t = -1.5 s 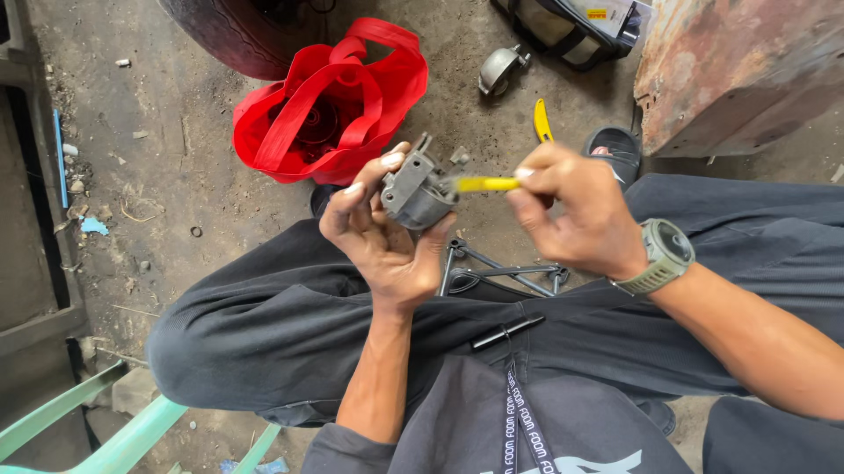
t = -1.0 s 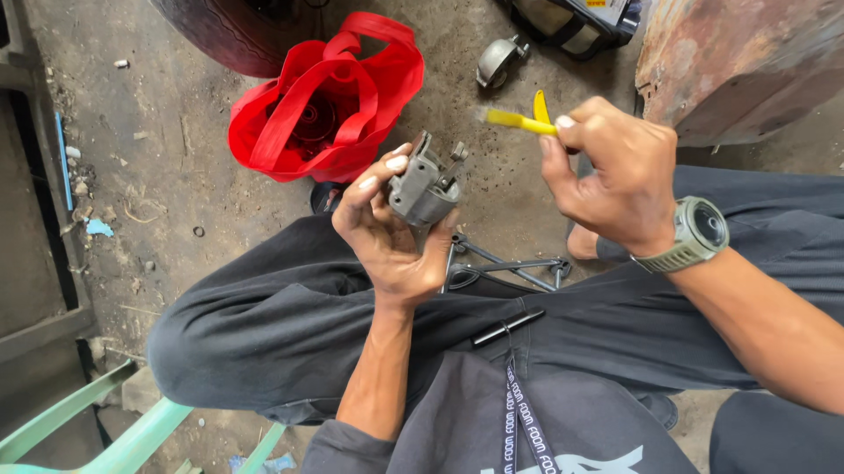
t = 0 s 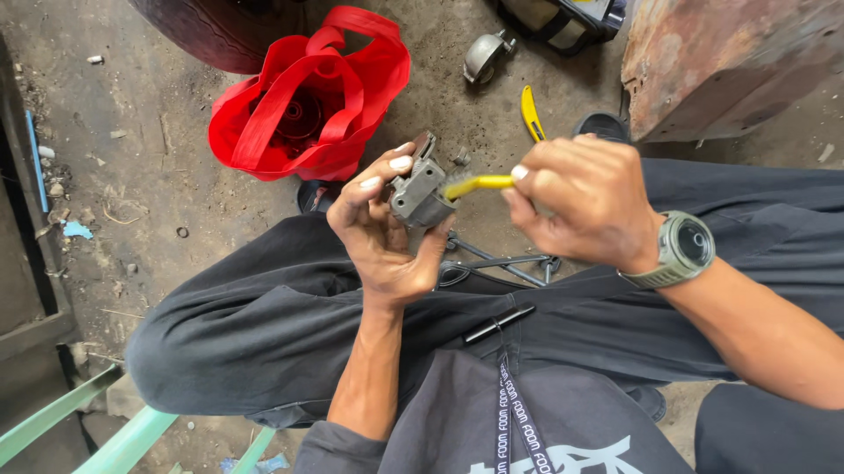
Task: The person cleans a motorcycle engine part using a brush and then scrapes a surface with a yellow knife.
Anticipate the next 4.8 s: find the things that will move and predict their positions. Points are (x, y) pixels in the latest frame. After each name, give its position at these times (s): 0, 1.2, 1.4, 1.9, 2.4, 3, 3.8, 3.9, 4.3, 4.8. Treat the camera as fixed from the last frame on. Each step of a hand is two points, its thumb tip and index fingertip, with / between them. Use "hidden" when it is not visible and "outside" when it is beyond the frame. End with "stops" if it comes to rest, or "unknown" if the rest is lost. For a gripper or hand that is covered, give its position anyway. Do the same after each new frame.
gray metal engine part with spring: (422, 188) (392, 164) (397, 167) (391, 168) (412, 173) (404, 169) (422, 179) (426, 181) (423, 183) (415, 181)
yellow wire brush: (493, 182) (489, 173) (491, 178) (500, 159) (486, 176) (480, 176) (509, 161) (497, 165) (478, 174) (470, 172)
left hand: (448, 217)/(377, 187) (407, 190)/(333, 134) (415, 196)/(340, 135) (389, 193)/(330, 132) (406, 188)/(358, 136) (413, 193)/(352, 130) (418, 213)/(376, 132) (423, 213)/(383, 134) (427, 215)/(376, 135) (423, 215)/(369, 134)
right hand: (506, 185)/(527, 189) (504, 183)/(512, 182) (504, 183)/(517, 189) (514, 162)/(529, 173) (501, 178)/(509, 182) (497, 180)/(509, 192) (528, 175)/(536, 160) (511, 178)/(517, 167) (496, 179)/(500, 191) (487, 177)/(494, 190)

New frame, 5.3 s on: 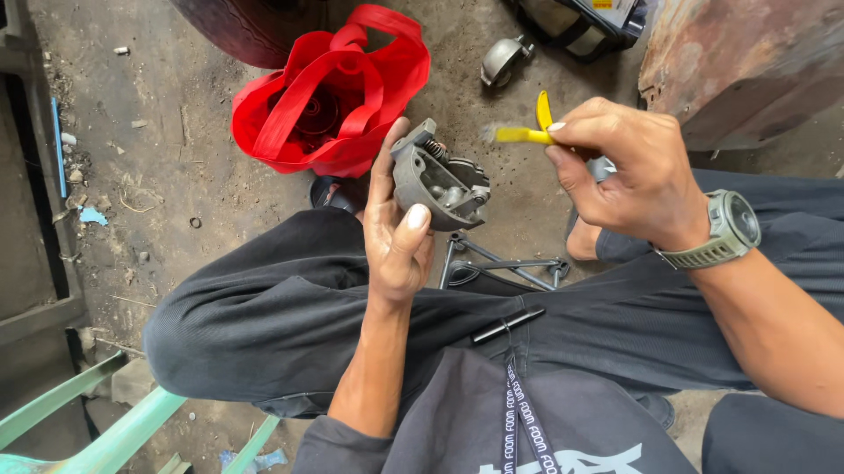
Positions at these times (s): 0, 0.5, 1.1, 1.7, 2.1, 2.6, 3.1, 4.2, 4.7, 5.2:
gray metal engine part with spring: (439, 179) (463, 176) (457, 174) (467, 179) (465, 175) (451, 184) (457, 184) (426, 165) (416, 166) (431, 172)
yellow wire brush: (530, 136) (495, 188) (559, 111) (518, 157) (498, 178) (571, 92) (530, 159) (502, 183) (510, 186) (504, 171)
left hand: (425, 212)/(401, 125) (474, 206)/(438, 129) (457, 199)/(427, 130) (472, 203)/(435, 137) (477, 203)/(437, 135) (437, 203)/(427, 132) (441, 210)/(434, 129) (427, 188)/(387, 130) (411, 195)/(375, 132) (428, 203)/(388, 137)
right hand: (552, 145)/(559, 137) (539, 182)/(508, 191) (596, 108)/(583, 119) (532, 160)/(532, 157) (540, 168)/(520, 178) (604, 92)/(607, 101) (559, 148)/(561, 157) (523, 195)/(536, 192) (541, 192)/(548, 190) (525, 187)/(536, 184)

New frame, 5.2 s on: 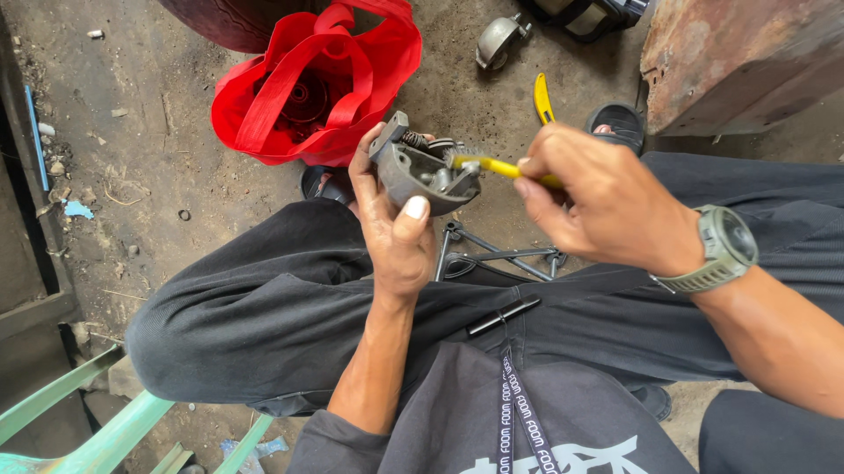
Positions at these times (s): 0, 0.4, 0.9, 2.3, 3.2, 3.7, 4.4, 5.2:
gray metal engine part with spring: (423, 169) (407, 167) (402, 164) (404, 186) (452, 195) (437, 185) (434, 186) (443, 173)
yellow wire brush: (501, 167) (495, 175) (517, 152) (522, 195) (512, 193) (520, 163) (552, 132) (530, 148)
left hand: (421, 203)/(377, 131) (413, 202)/(359, 135) (400, 193)/(352, 131) (400, 222)/(355, 130) (482, 227)/(444, 189) (472, 210)/(419, 186) (462, 219)/(398, 200) (403, 178)/(410, 123)
right hand: (523, 183)/(534, 180) (506, 188)/(523, 185) (541, 163)/(550, 154) (541, 197)/(544, 182) (543, 192)/(539, 190) (546, 167)/(561, 184) (582, 155)/(595, 161) (530, 172)/(541, 137)

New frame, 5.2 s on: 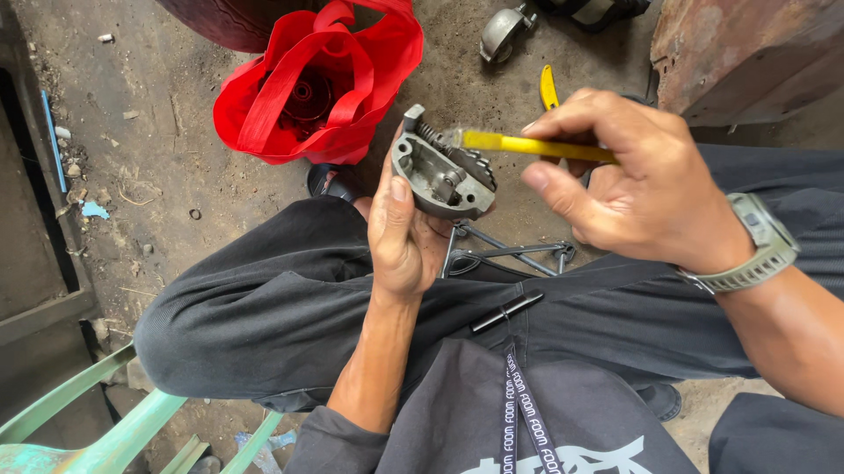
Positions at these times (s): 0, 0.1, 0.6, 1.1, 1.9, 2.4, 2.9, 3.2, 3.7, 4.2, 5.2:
gray metal engine part with spring: (442, 171) (451, 173) (474, 185) (480, 197) (464, 190) (466, 199) (462, 194) (457, 191) (448, 184) (438, 184) (442, 179)
yellow wire brush: (527, 145) (519, 160) (500, 176) (527, 163) (504, 210) (519, 162) (495, 190) (482, 208) (475, 210) (476, 211) (477, 180)
left hand: (401, 178)/(408, 121) (415, 183)/(421, 123) (446, 194)/(453, 128) (442, 205)/(460, 131) (421, 173)/(460, 128) (426, 165)/(472, 134) (423, 164)/(464, 133) (419, 164)/(455, 129) (409, 161)/(439, 125) (402, 167)/(423, 125) (396, 158)/(425, 126)
right hand: (528, 170)/(539, 133) (500, 212)/(515, 153) (473, 201)/(488, 189) (536, 170)/(533, 134) (536, 205)/(530, 211) (567, 161)/(547, 162) (512, 177)/(537, 193) (489, 200)/(522, 204) (488, 202)/(514, 206) (495, 213)/(510, 209) (484, 179)/(517, 206)

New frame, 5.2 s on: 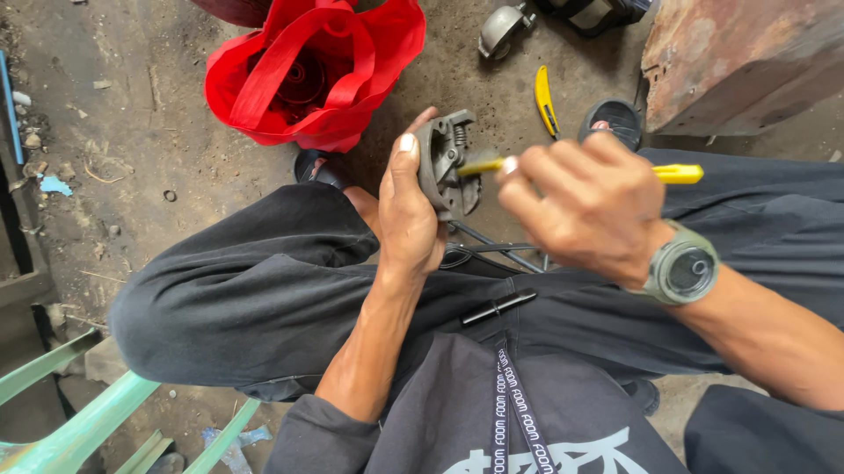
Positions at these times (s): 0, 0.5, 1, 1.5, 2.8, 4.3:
gray metal engine part with spring: (448, 166) (443, 164) (437, 157) (432, 152) (428, 181) (419, 174)
yellow wire brush: (491, 166) (522, 152) (476, 172) (469, 158) (538, 70) (528, 129)
yellow and gray utility knife: (545, 101) (545, 101) (545, 101) (545, 101) hidden (562, 27)
left hand: (405, 141)/(433, 111) (401, 144)/(421, 103) (410, 152)/(403, 103) (392, 146)/(390, 93) (374, 152)/(429, 106) (370, 162)/(406, 114)
right hand: (499, 164)/(528, 194) (543, 162)/(553, 155) (490, 194)/(504, 189) (484, 184)/(491, 184) (537, 80)/(547, 68) (537, 46)/(555, 37)

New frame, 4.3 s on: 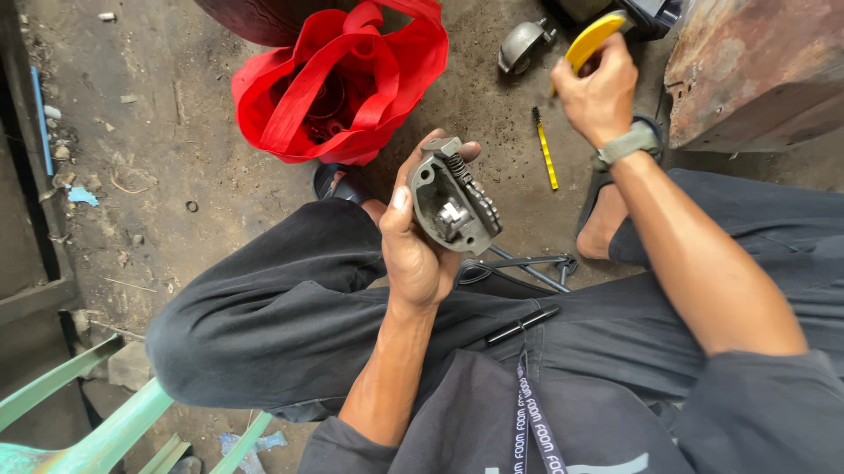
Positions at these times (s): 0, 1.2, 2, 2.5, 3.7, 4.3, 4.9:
gray metal engine part with spring: (452, 199) (476, 214) (477, 234) (471, 238) (469, 247) stops
yellow and gray utility knife: (591, 42) (687, 246) (642, 268) (662, 277) (633, 293) (667, 294) (630, 292)
left hand: (405, 188)/(439, 138) (436, 218)/(439, 179) (455, 246)/(448, 206) (445, 248)/(444, 207) (450, 252)/(452, 222) stops
right hand: (564, 60)/(582, 52) (613, 237)/(622, 202) (567, 261)/(560, 223) (580, 260)/(575, 234) (548, 273)/(553, 246) (574, 270)/(574, 245) (547, 277)/(550, 246)

